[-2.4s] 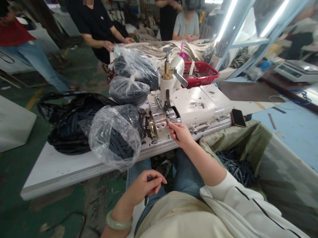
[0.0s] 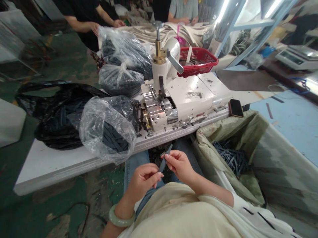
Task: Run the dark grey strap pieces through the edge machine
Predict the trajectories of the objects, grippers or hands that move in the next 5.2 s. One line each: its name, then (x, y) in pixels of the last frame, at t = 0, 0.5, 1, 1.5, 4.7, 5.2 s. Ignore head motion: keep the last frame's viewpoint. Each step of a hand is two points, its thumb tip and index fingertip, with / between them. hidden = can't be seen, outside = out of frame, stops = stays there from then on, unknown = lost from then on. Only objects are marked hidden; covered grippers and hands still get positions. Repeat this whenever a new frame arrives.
dark grey strap piece: (165, 159) (156, 139) (155, 145) (157, 149) hidden hidden
left hand: (162, 173)/(160, 183) (154, 160)/(159, 163) (153, 158)/(160, 161) (160, 161)/(162, 165) (107, 112)/(103, 104) (95, 112)/(96, 109)
right hand: (164, 156)/(163, 161) (157, 130)/(153, 135) (156, 137)/(152, 140) (155, 144)/(151, 144) (216, 145)/(217, 140) (208, 146)/(209, 141)

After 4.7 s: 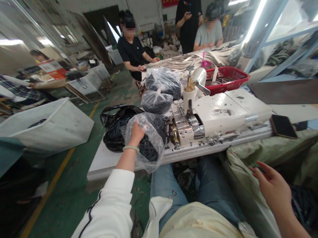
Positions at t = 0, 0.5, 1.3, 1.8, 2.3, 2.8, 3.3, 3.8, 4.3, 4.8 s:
bunch of dark grey strap pieces: hidden hidden (146, 175) (181, 195) (180, 188) (180, 186) (176, 182) (175, 181) stops
dark grey strap piece: hidden hidden hidden (192, 175) (199, 165) (201, 166) (199, 173) (198, 171) stops
left hand: (147, 125)/(144, 119) (140, 125)/(139, 122) (150, 156)/(149, 155) (193, 183)/(195, 183) (190, 174)/(188, 172) (191, 171)/(187, 172) (185, 171)/(183, 168) stops
right hand: (255, 168)/(257, 163) (244, 168)/(245, 162) (215, 167)/(212, 162) (195, 161)/(196, 169) (211, 154)/(208, 159) (207, 163)/(205, 160) (205, 180)/(204, 174) (205, 176)/(200, 160) (205, 176)/(200, 161) (205, 174)/(201, 166)

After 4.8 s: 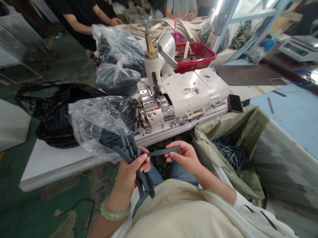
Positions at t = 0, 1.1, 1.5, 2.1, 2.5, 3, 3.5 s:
bunch of dark grey strap pieces: (139, 167) (138, 166) (137, 166) (141, 165) (133, 166) (126, 163) (133, 163)
dark grey strap piece: (164, 152) (158, 154) (161, 155) (156, 155) (153, 137) (158, 108) (204, 110)
left hand: (148, 155)/(148, 153) (147, 153)/(146, 152) (147, 152)/(146, 152) (151, 152)/(149, 154) (141, 147)/(141, 154) (135, 146)/(133, 153) (142, 145)/(142, 151)
right hand: (170, 155)/(167, 148) (169, 153)/(168, 159) (175, 152)/(164, 155) (161, 156)/(158, 162) (156, 136)/(157, 146) (158, 105)/(160, 112) (205, 113)/(199, 115)

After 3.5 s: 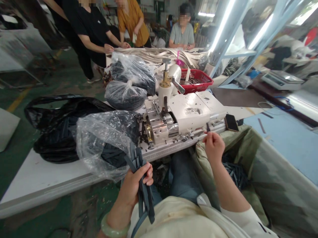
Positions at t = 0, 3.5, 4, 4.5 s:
bunch of dark grey strap pieces: (142, 183) hidden hidden (140, 174)

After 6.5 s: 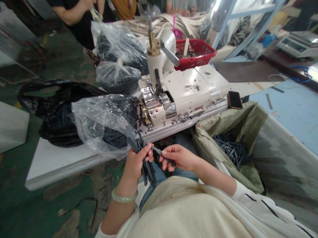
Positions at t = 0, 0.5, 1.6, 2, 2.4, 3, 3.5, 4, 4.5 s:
bunch of dark grey strap pieces: (142, 157) (132, 156) (154, 170) (149, 174) (152, 168) (151, 165) (140, 163) (145, 165) (149, 180)
dark grey strap piece: (163, 156) (162, 108) hidden hidden hidden hidden hidden hidden hidden
dark grey strap piece: hidden hidden (159, 149) (168, 141) (168, 144) (166, 121) (160, 103) hidden hidden
left hand: (152, 145)/(152, 146) (142, 142)/(143, 145) (169, 156)/(168, 157) (160, 159)/(162, 160) (165, 155)/(161, 158) (162, 150)/(162, 151) (151, 146)/(152, 147) (157, 149)/(158, 150) (163, 160)/(164, 161)
right hand: (162, 151)/(161, 159) (161, 105)/(163, 113) (159, 144)/(161, 152) (173, 127)/(167, 129) (174, 130)/(166, 133) (166, 125)/(164, 132) (159, 102)/(161, 110) (238, 128)/(229, 123) (172, 115)/(169, 122)

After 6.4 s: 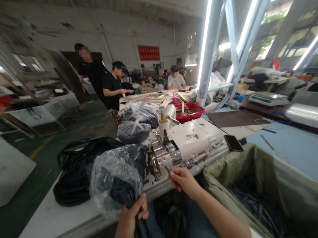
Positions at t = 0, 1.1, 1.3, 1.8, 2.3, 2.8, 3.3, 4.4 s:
bunch of dark grey strap pieces: (133, 208) (139, 212) (140, 213) (142, 214) (171, 232) (162, 232) (159, 219) (144, 216)
dark grey strap piece: (168, 171) (172, 160) (172, 159) (231, 157) hidden hidden hidden hidden
dark grey strap piece: hidden hidden hidden hidden (171, 200) (177, 187) (173, 199) (172, 158)
right hand: (169, 174)/(169, 182) (168, 156)/(168, 163) (168, 154)/(168, 158) (238, 163)/(227, 158) (167, 191)/(164, 192) (185, 175)/(181, 178) (178, 200)/(174, 198) (171, 156)/(172, 163)

